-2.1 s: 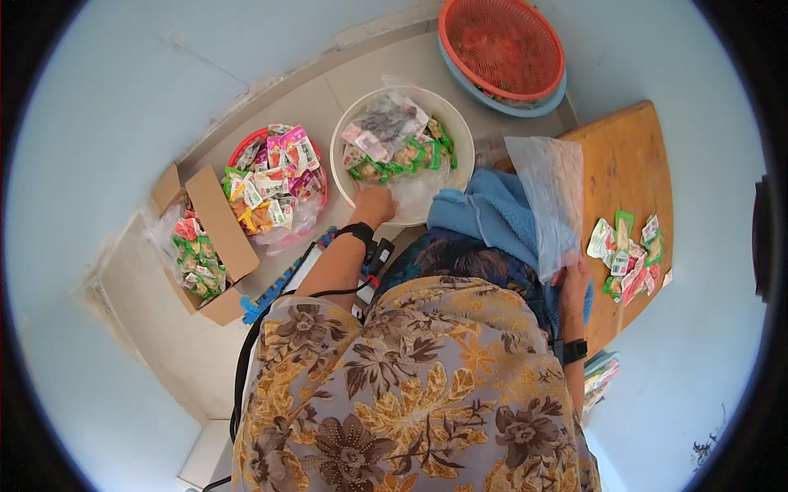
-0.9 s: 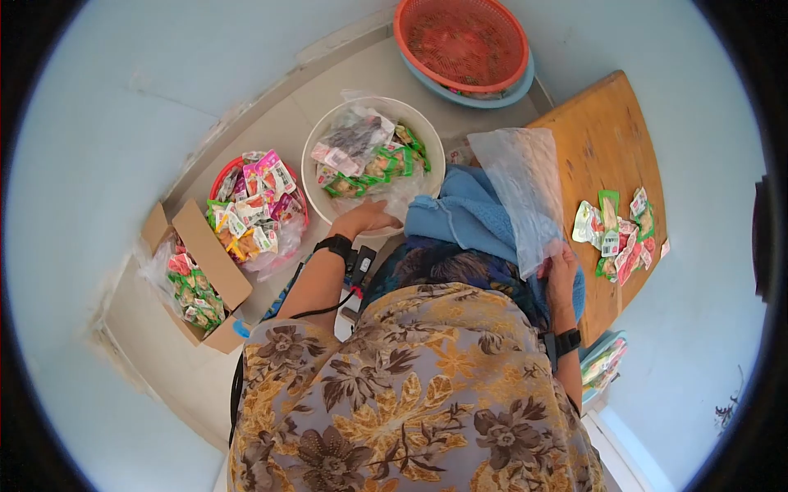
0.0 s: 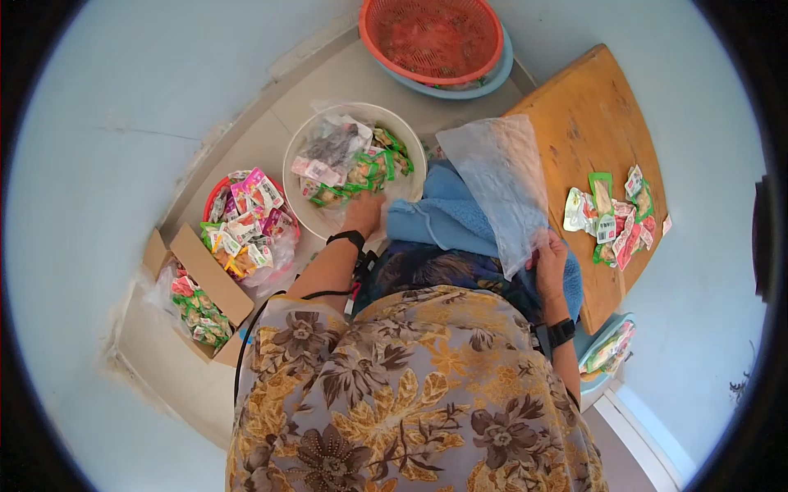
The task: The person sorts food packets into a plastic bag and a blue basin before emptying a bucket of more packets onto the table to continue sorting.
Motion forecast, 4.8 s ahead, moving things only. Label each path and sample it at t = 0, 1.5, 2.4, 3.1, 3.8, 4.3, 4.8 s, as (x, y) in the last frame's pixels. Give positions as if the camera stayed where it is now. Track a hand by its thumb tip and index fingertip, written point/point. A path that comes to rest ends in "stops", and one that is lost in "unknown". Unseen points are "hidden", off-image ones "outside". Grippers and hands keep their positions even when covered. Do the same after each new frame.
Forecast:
empty clear zip bag: (499, 184) (498, 185) (499, 185) (497, 187) (526, 249) (530, 260) (521, 255)
clear bag of dark food packets: (330, 149) (339, 145) hidden (321, 138) (598, 144) (643, 130) (616, 151)
left hand: (376, 218)/(381, 197) (330, 178)/(317, 151) (368, 217)/(366, 198) (337, 164)/(325, 141) (586, 147)/(600, 133) (637, 135)/(651, 131) (605, 179)/(624, 158)
right hand: (541, 228)/(534, 243) (541, 228)/(532, 245) (540, 227)/(532, 245) (542, 230)/(533, 245) (560, 280)/(552, 285) (558, 273)/(548, 279) (555, 274)/(548, 275)

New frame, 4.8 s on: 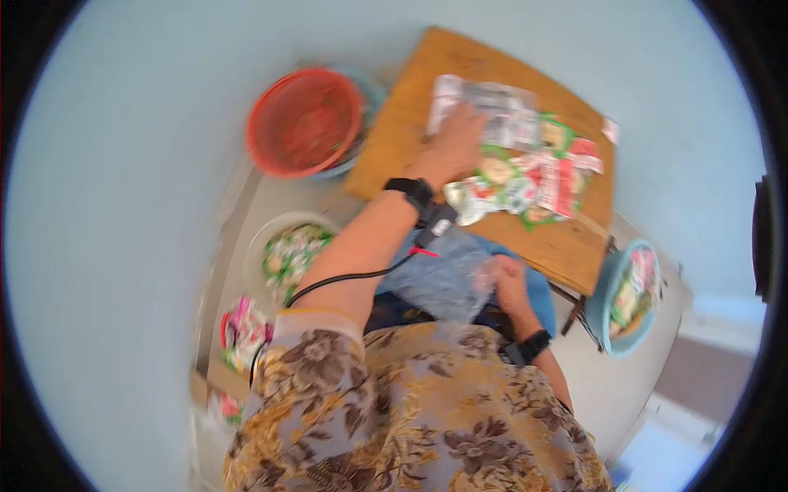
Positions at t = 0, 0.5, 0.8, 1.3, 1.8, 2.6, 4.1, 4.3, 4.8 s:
empty clear zip bag: (441, 273) (424, 251) (427, 247) stops
left hand: (478, 151)/(483, 117) (279, 250)/(276, 235) (283, 251)/(280, 231) (301, 265)/(301, 252) (304, 274)/(304, 260) (319, 277)/(306, 261) (313, 295)/(313, 284) (319, 293)/(321, 285) (319, 291)/(320, 285)

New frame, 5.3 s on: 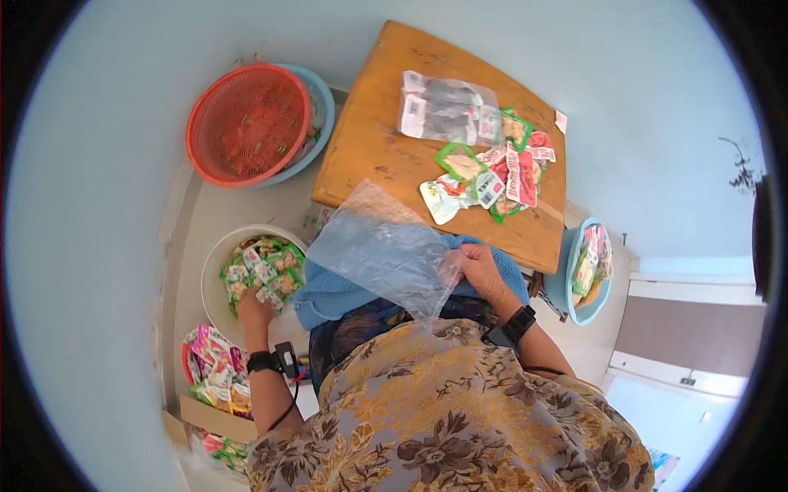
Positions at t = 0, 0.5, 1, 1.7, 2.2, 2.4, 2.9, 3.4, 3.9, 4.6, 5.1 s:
empty clear zip bag: (385, 252) (488, 214) (530, 220) (532, 216) (536, 216) (537, 216) (536, 218) (540, 219) stops
clear bag of dark food packets: (448, 111) (448, 111) (448, 111) (446, 99) (454, 78) (466, 65) (550, 122) (537, 125) stops
left hand: (264, 300)/(253, 285) (298, 210)/(294, 187) (457, 154)/(477, 120) (483, 135)/(486, 106) (474, 98)/(467, 93) (513, 48)/(499, 49) (556, 125)/(561, 123) (549, 148)/(554, 125) (518, 181)/(510, 154) (504, 192)/(507, 167) (502, 184)/(495, 162)
right hand: (450, 256)/(449, 268) (543, 228)/(537, 229) (561, 241)/(562, 244) stops

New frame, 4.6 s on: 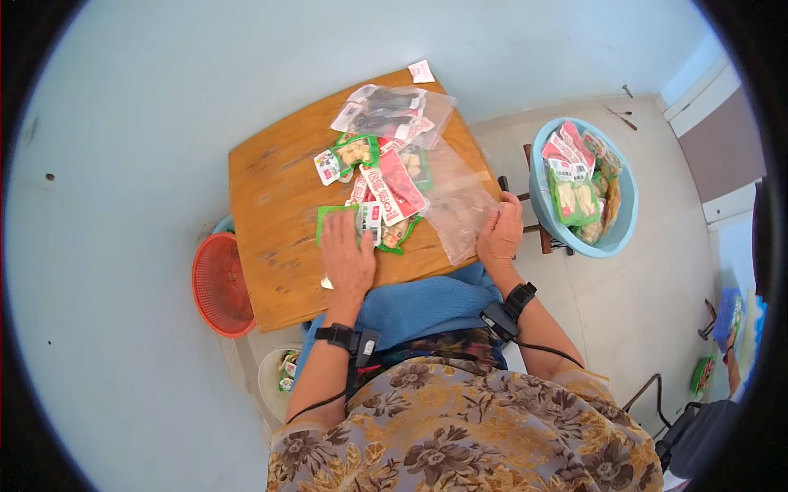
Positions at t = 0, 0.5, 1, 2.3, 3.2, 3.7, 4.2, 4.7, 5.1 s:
white and red bucket: (281, 379) (281, 379) (281, 379) (308, 383) (279, 383) (236, 411) (194, 413) (202, 231) (220, 186)
left hand: (367, 234)/(352, 210) (351, 235)/(335, 219) (388, 231)/(373, 210) (314, 420)/(311, 416) (265, 411)/(257, 403) (208, 441)/(201, 436) (144, 443)/(132, 425) (121, 237)/(114, 214) (172, 149)/(162, 126)
right hand: (493, 211)/(498, 206) (493, 210)/(498, 206) (490, 211)/(495, 207) (411, 204)/(418, 166) (305, 373)/(298, 358) (277, 393)/(281, 380) (282, 401)/(263, 386) (286, 257)/(280, 239) (285, 218)/(283, 212)

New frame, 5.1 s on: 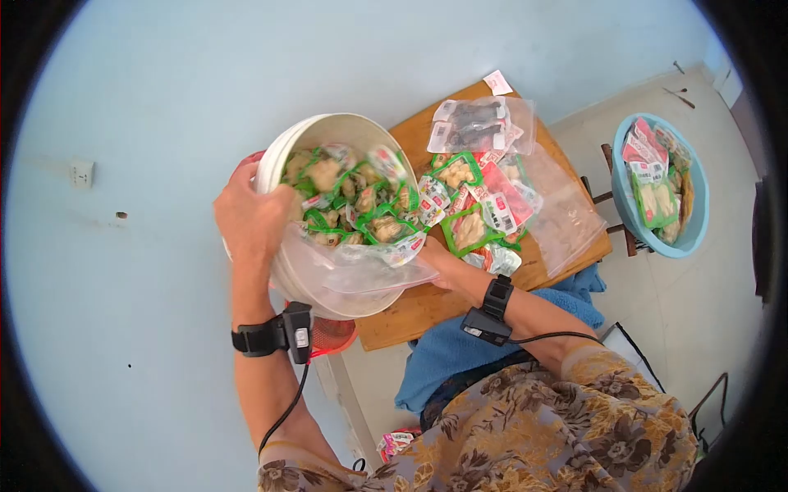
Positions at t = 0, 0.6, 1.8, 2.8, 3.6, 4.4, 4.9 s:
white and red bucket: (327, 215) (318, 222) (330, 187) (324, 196) stops
crumpled thin plastic bags: (351, 271) (351, 271) (351, 271) (423, 240) (405, 256) (420, 248) (439, 276)
left hand: (281, 186)/(264, 164) (305, 222)/(265, 200) (287, 253)/(303, 225) (299, 289)/(316, 272) (414, 301)/(389, 272) (429, 276)/(428, 255) (462, 322)/(456, 306)
right hand: (393, 242)/(388, 236) (417, 262)/(437, 218) (409, 275)/(401, 256) (426, 307)/(408, 291) (471, 248)/(492, 157) (461, 255)/(441, 249) (479, 308)/(472, 299)

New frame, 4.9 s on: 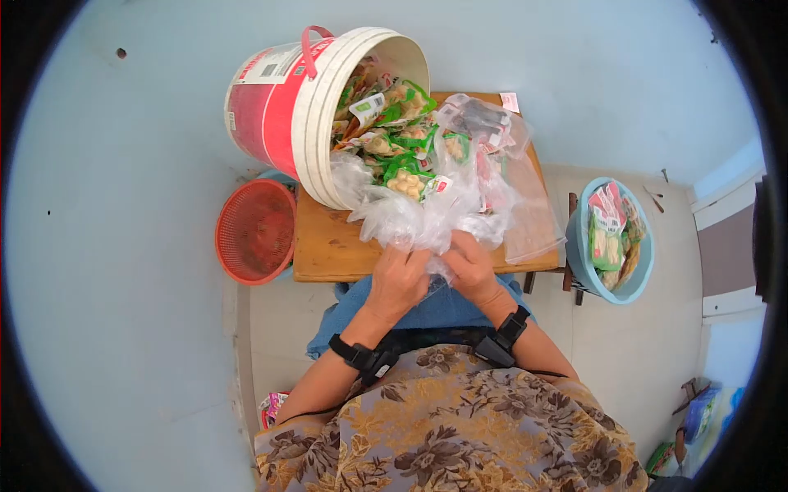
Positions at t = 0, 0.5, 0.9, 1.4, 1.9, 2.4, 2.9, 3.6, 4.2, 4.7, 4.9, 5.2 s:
crumpled thin plastic bags: (421, 215) (413, 234) (422, 226) (413, 239) (406, 247) (417, 249) (398, 256) (379, 280) (206, 268) (240, 219) (252, 232) (247, 241)
left hand: (425, 268)/(430, 247) (413, 298)/(404, 279) (410, 271)/(410, 267) (409, 278)/(402, 278) (409, 288)/(405, 277) (410, 293)/(416, 281) (396, 282)/(414, 263) (356, 285)/(350, 272) (206, 281)/(201, 278) (247, 239)/(226, 236) (254, 243)/(235, 237) (264, 286)/(261, 282)
right hand: (445, 260)/(445, 247) (438, 279)/(431, 266) (462, 240)/(475, 203) (478, 228)/(480, 213) (444, 235)/(465, 194) (459, 258)/(459, 227) (425, 278)/(410, 270) (449, 240)/(445, 227) (412, 247)/(407, 235) (414, 245)/(407, 236) (412, 247)/(404, 239) (409, 250)/(401, 241)

